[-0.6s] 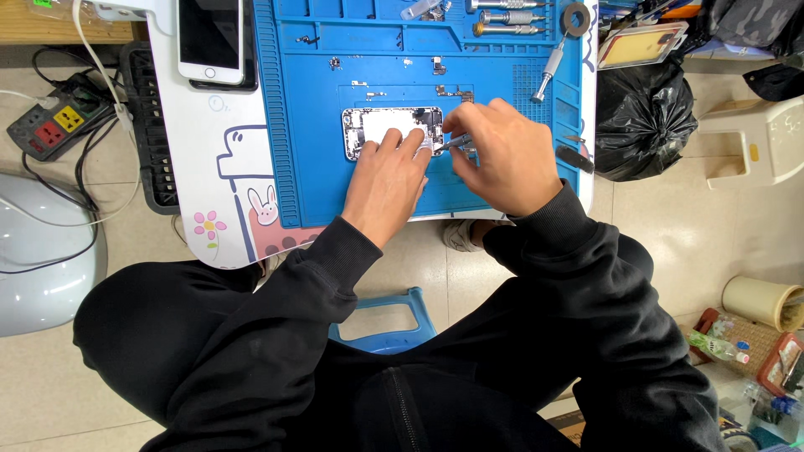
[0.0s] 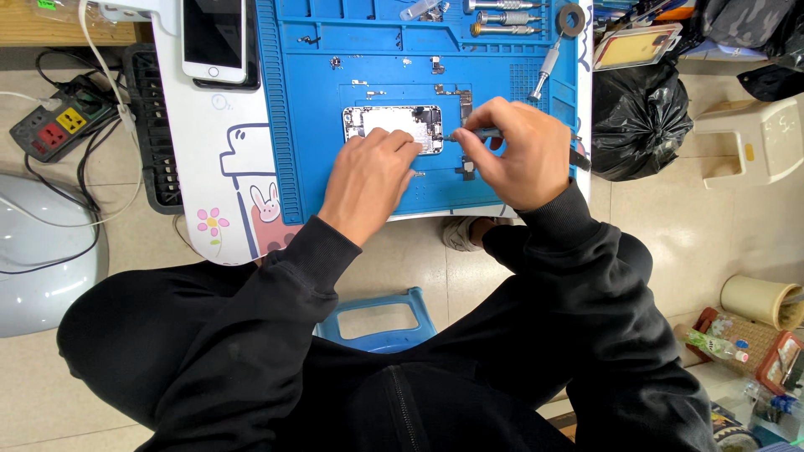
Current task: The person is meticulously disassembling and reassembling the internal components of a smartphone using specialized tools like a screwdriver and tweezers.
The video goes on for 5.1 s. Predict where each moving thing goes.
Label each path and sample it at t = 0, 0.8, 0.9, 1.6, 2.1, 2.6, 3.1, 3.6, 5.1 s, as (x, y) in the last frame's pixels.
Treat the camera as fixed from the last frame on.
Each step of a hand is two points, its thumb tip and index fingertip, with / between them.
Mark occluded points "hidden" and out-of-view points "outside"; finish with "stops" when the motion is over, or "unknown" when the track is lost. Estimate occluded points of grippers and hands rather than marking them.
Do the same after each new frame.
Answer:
blue precision screwdriver: (482, 133) (384, 234) (382, 233) (372, 219) (376, 223) (376, 229) (388, 244) (413, 216) (621, 57)
left hand: (408, 170)/(417, 152) (334, 189)/(326, 194) (339, 200)/(329, 204) (364, 256)/(351, 213) (371, 249)/(357, 196) (373, 247)/(360, 190) (368, 248)/(362, 193) (371, 255)/(358, 200) (425, 170)/(422, 147)
right hand: (461, 127)/(469, 129) (395, 227)/(391, 214) (392, 226)/(389, 213) (384, 218)/(376, 206) (383, 219)/(378, 205) (385, 221)/(379, 207) (400, 240)/(390, 230) (429, 214)/(431, 204) (601, 52)/(610, 55)

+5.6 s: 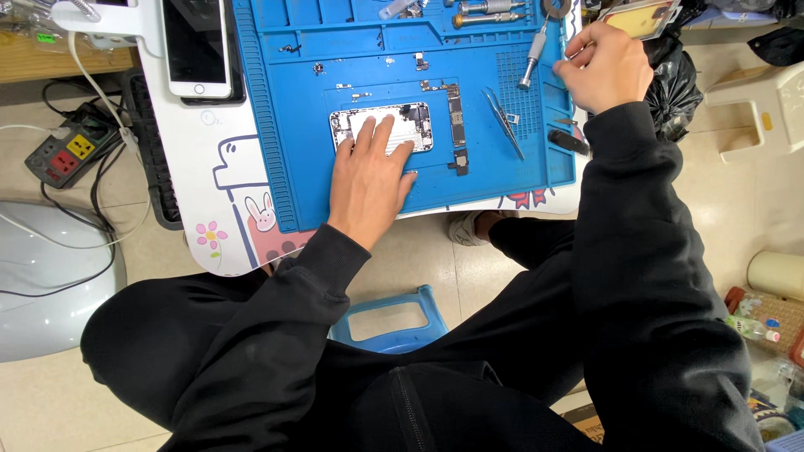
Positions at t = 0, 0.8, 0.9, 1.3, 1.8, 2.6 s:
blue precision screwdriver: (572, 55) (555, 37) (555, 35) (547, 53) stops
metal tweezers: (505, 123) (505, 123) (505, 123) (505, 123) (482, 93) (431, 95)
left hand: (412, 173)/(407, 144) (411, 172)/(404, 147) (410, 172)/(405, 147) (412, 171)/(403, 148) (413, 181)/(407, 145) (372, 161)/(364, 135)
right hand: (560, 63)/(572, 58) (527, 55)/(544, 74) (532, 43)/(549, 67) (492, 98)/(517, 102) (483, 66)/(490, 69) (434, 97)/(436, 98)

